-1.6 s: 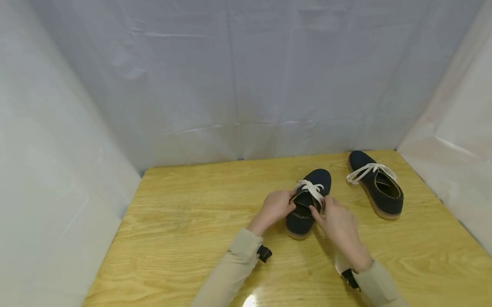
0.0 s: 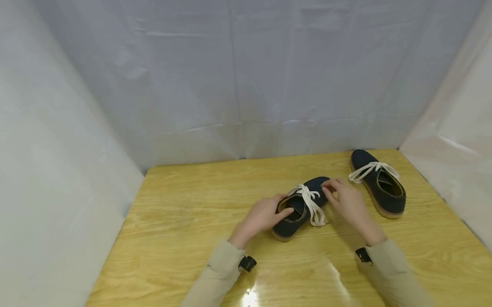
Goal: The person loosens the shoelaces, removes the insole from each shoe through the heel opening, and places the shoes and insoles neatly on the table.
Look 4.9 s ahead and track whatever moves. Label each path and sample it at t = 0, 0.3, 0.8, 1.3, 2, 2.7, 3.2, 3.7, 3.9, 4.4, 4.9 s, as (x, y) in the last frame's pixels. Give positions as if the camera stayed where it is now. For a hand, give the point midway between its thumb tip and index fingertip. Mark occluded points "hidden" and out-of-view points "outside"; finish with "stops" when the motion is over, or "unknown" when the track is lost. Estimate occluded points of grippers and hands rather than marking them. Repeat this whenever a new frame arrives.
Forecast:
navy lace-up shoe: (302, 206) (303, 205) (301, 205) (297, 207) (292, 207) (282, 211) (276, 215) stops
white shoelace: (307, 197) (307, 196) (307, 197) (300, 199) (291, 201) (279, 205) (272, 209) stops
left hand: (283, 200) (284, 207) (283, 207) (273, 205) (264, 203) (253, 206) (245, 210) (243, 211) (243, 212) (243, 211) (249, 202)
right hand: (313, 188) (312, 181) (312, 182) (311, 188) (308, 193) (302, 204) (297, 210) (292, 212) stops

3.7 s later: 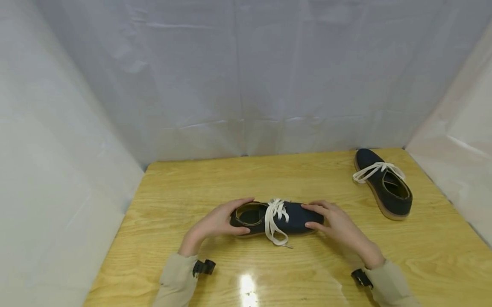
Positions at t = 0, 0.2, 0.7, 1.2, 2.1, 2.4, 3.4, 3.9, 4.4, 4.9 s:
white shoelace: (273, 210) (273, 210) (273, 210) (273, 210) (267, 209) stops
left hand: (245, 211) (246, 212) (245, 211) (252, 202) (254, 203) (250, 200) (221, 198) (203, 198) (223, 198) (252, 204)

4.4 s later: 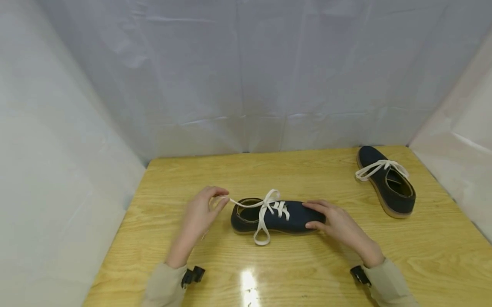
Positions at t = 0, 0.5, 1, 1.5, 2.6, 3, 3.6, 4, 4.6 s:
left hand: (224, 195) (254, 202) (232, 194) (208, 190) (225, 188) (262, 197) (253, 182) (263, 186) (254, 196)

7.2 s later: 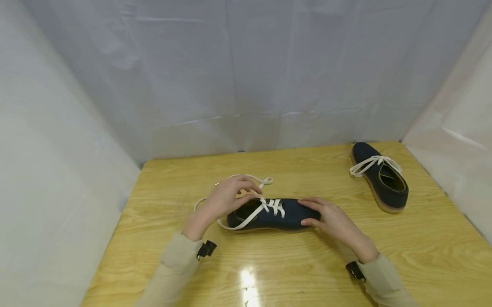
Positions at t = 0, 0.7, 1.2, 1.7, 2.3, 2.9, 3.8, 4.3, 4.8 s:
left hand: (251, 193) (261, 205) (254, 200) (259, 190) (258, 188) (271, 200) (262, 201) (259, 193) (236, 254)

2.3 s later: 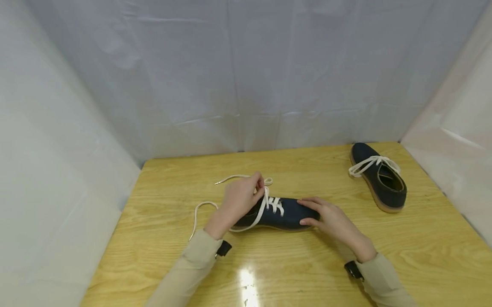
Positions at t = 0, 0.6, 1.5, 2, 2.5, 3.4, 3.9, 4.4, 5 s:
white shoelace: (267, 200) (272, 203) (269, 207) (266, 204) (264, 211) (269, 209) (285, 216) (280, 213) (269, 207)
left hand: (258, 187) (270, 200) (262, 200) (259, 193) (236, 252) (267, 192) (289, 197) (278, 187) (230, 162)

